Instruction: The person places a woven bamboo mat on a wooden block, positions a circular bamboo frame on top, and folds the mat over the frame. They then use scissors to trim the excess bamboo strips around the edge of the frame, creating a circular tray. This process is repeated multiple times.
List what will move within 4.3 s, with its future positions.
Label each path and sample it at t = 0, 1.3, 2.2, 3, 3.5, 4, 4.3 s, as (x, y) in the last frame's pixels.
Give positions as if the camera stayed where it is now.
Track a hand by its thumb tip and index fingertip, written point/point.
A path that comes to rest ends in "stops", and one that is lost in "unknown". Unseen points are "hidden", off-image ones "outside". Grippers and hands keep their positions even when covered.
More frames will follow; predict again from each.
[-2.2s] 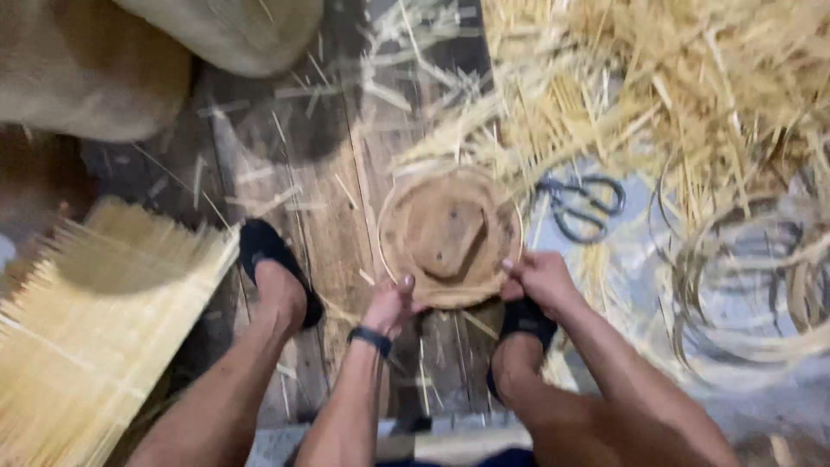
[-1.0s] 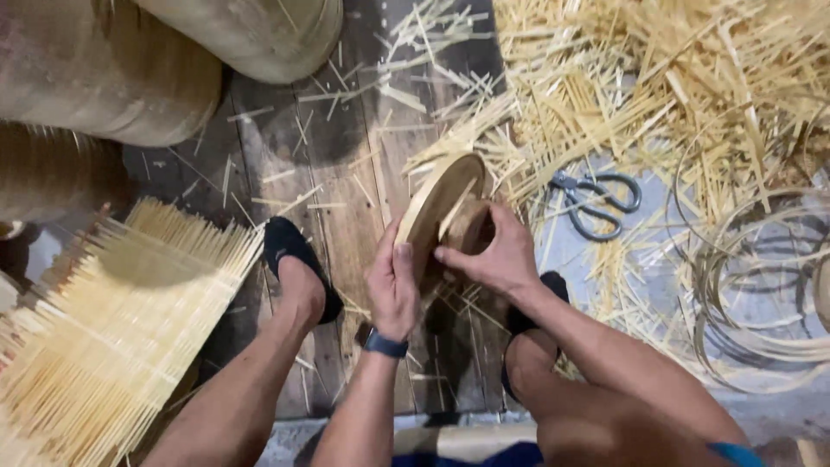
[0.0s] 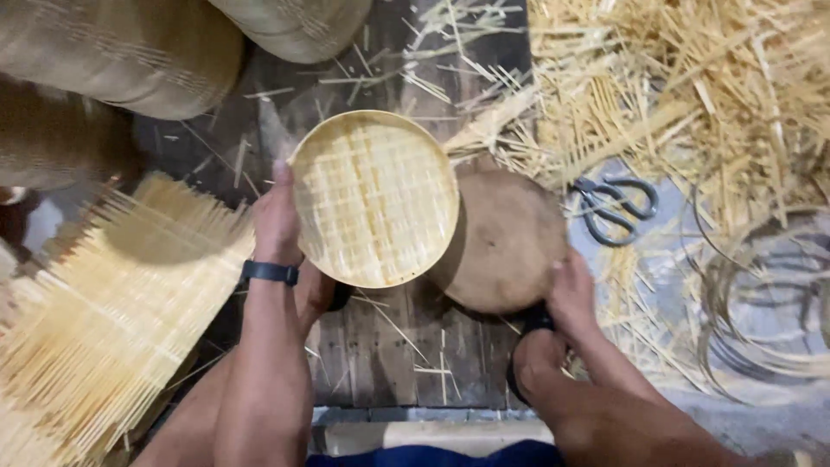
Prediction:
round wooden block with handle: (495, 241) (469, 235) (469, 235) hidden hidden hidden hidden
round woven bamboo tray: (372, 198) outside hidden hidden hidden hidden hidden
woven bamboo mat: (123, 311) (123, 311) (123, 311) (399, 241) (466, 240) (471, 237) (459, 230)
left hand: (280, 167)/(307, 182) outside (254, 226)/(236, 193) (426, 319)/(436, 286) (440, 276)/(404, 243) (442, 275)/(408, 244) (456, 291)/(453, 246)
right hand: (559, 264)/(559, 248) (547, 270)/(542, 266) (542, 272)/(539, 268) (593, 260)/(558, 258) (585, 268)/(589, 260) (526, 271)/(546, 243) (522, 270)/(542, 241)

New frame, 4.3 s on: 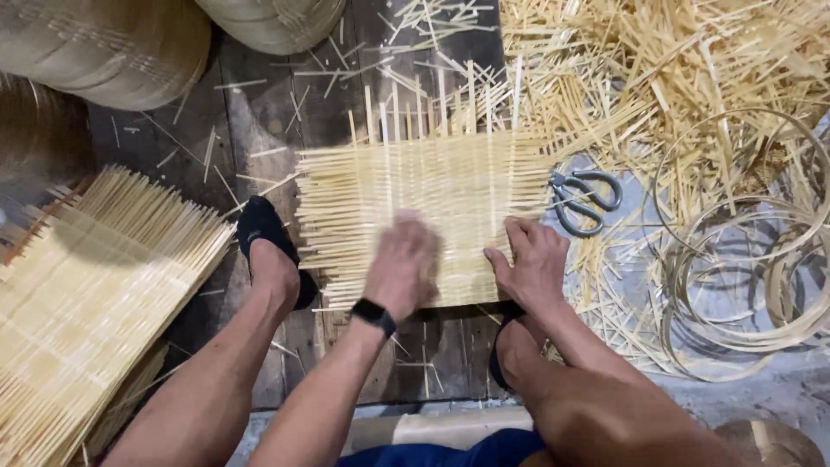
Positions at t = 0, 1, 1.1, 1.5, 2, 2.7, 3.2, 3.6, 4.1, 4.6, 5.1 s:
thin bamboo hoop: hidden hidden (779, 290) (755, 150) (503, 183) (490, 438) (447, 192) (449, 247) (451, 206) (441, 222) (448, 224)
left hand: (424, 277)/(420, 231) (435, 292)/(455, 244) (438, 298)/(457, 245) (448, 202)/(442, 187) (496, 295)/(492, 266) (378, 211)/(405, 303) (297, 181)/(345, 195) (320, 173)/(327, 210) (352, 201)/(364, 195) (368, 211)/(367, 212) (374, 219)/(368, 222)
right hand: (488, 252)/(507, 221) (652, 206)/(688, 193) (692, 246)/(717, 237) (732, 303)/(706, 280) (514, 211)/(513, 208) (412, 314)/(417, 318) (540, 157)/(536, 141) (582, 167)/(545, 185) (531, 190)/(534, 161) (512, 202)/(517, 195) (516, 207)/(523, 201)

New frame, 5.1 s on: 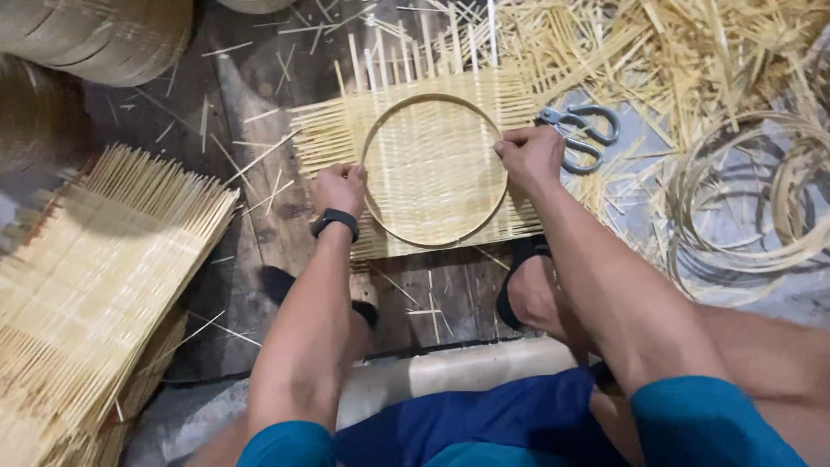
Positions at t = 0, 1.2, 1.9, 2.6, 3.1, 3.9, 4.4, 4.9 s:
round wooden block with handle: hidden hidden hidden hidden hidden hidden (454, 188) (439, 157)
woven bamboo mat: (428, 162) (428, 162) (421, 153) (426, 171) (421, 164) (413, 162) (450, 183) (434, 154)
thin bamboo hoop: (434, 170) (426, 170) (423, 148) (430, 173) (426, 166) (413, 162) (452, 188) (439, 159)
large grey scissors: (573, 132) (573, 132) (573, 132) (573, 132) (573, 132) (573, 132) (573, 138) (570, 168)
left hand: (360, 170)/(354, 174) (365, 140)/(361, 133) (402, 82)/(402, 83) (409, 91)/(397, 113) (353, 91)/(353, 95) (390, 117)/(363, 114) (417, 251)/(434, 246) (473, 173)/(414, 137)
right hand: (501, 147)/(508, 141) (445, 179)/(457, 142) (412, 101)/(410, 83) (456, 98)/(454, 107) (366, 93)/(379, 88) (641, 81)/(654, 70) (577, 164)/(596, 137) (589, 184)/(584, 180)

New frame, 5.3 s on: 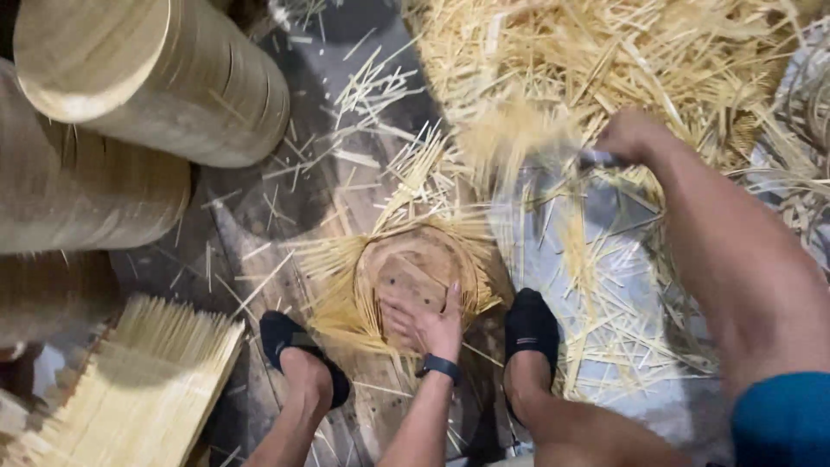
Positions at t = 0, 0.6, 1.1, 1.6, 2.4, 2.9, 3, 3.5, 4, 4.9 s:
round wooden block with handle: (415, 279) (417, 270) (424, 280) (434, 288) (426, 283) (444, 263) (450, 271) (431, 281) stops
woven bamboo mat: (410, 279) (417, 270) (424, 280) (434, 288) (426, 283) (444, 263) (450, 271) (431, 281) stops
thin bamboo hoop: (415, 282) (417, 270) (424, 280) (434, 288) (426, 283) (444, 263) (450, 271) (431, 281) stops
large grey scissors: (584, 158) (572, 262) (492, 241) (498, 232) (480, 224) (522, 218) (528, 223) (471, 223) (478, 222) (493, 221)
left hand: (455, 285)/(379, 295) (440, 268)/(399, 234) (450, 288)/(428, 240) (444, 302)/(427, 244) (443, 298)/(425, 247) (474, 287)/(447, 244) (475, 289)/(454, 251) (449, 326)/(449, 262) (461, 284)/(399, 242) (453, 304)/(424, 246)
right hand: (588, 166)/(610, 169) (561, 277)/(584, 274) (508, 253)/(530, 228) (527, 235)/(529, 221) (515, 230)/(515, 213) (547, 215)/(539, 194) (543, 219)/(533, 190) (524, 238)/(518, 215) (524, 222)/(527, 212) (529, 226)/(532, 215)

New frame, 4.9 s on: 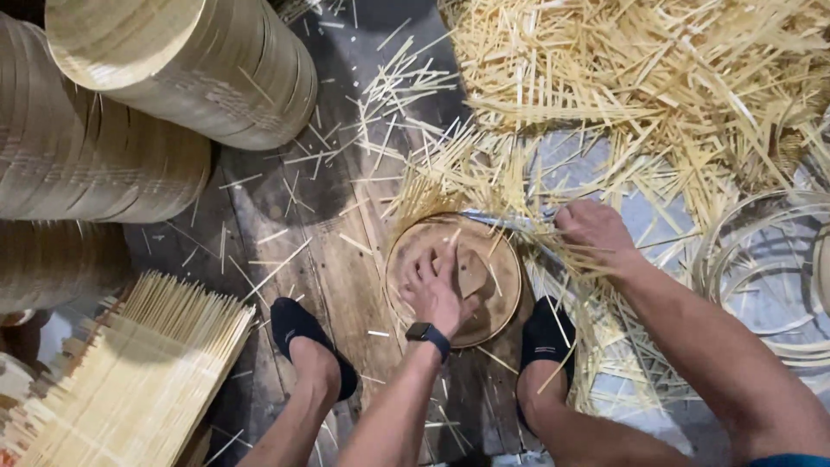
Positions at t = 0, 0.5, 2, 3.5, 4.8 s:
round wooden block with handle: (454, 279) (452, 279) (454, 288) (451, 294) (466, 294)
woven bamboo mat: (454, 279) (451, 279) (455, 287) (457, 294) (469, 296)
thin bamboo hoop: (454, 279) (451, 279) (455, 287) (457, 294) (469, 296)
large grey scissors: (525, 224) (524, 228) (514, 238) (622, 238) (613, 263)
left hand: (477, 307)/(451, 245) (491, 298)/(462, 249) (485, 324)/(480, 276) (484, 318)/(476, 266) (468, 227)/(460, 224)
right hand: (562, 232)/(565, 221) (561, 233)/(564, 217) (542, 245)/(561, 226) (631, 238)/(651, 229) (522, 276)/(528, 274)

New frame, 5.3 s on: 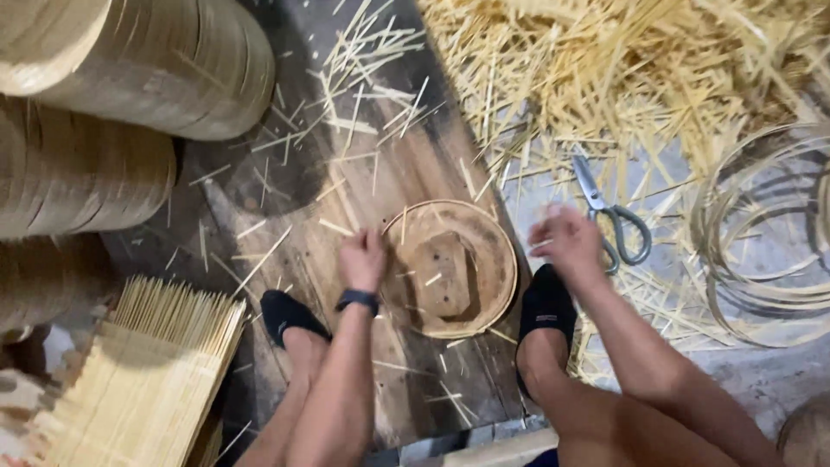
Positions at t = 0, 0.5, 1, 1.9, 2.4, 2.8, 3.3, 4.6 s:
round wooden block with handle: (446, 270) (443, 277) (437, 267) (469, 290) (413, 287) (362, 335) stops
woven bamboo mat: (446, 270) (445, 276) (440, 265) (401, 249) (358, 256) (429, 259) (435, 223) (43, 63)
thin bamboo hoop: (446, 270) (445, 276) (440, 265) (401, 249) (358, 256) (429, 259) (435, 223) (43, 63)
left hand: (383, 230)/(378, 231) (381, 264)/(380, 264) (412, 308)/(416, 301) (354, 264)/(361, 242) (256, 254)/(276, 251) (354, 218)/(354, 214) (454, 319)/(456, 286) (107, 95)/(97, 72)
right hand: (531, 232)/(531, 231) (509, 256)/(515, 257) (505, 270)/(507, 276) (503, 246)/(488, 225) (523, 246)/(481, 250) (513, 271)/(499, 282) (511, 273)/(506, 263) (514, 279)/(513, 271)

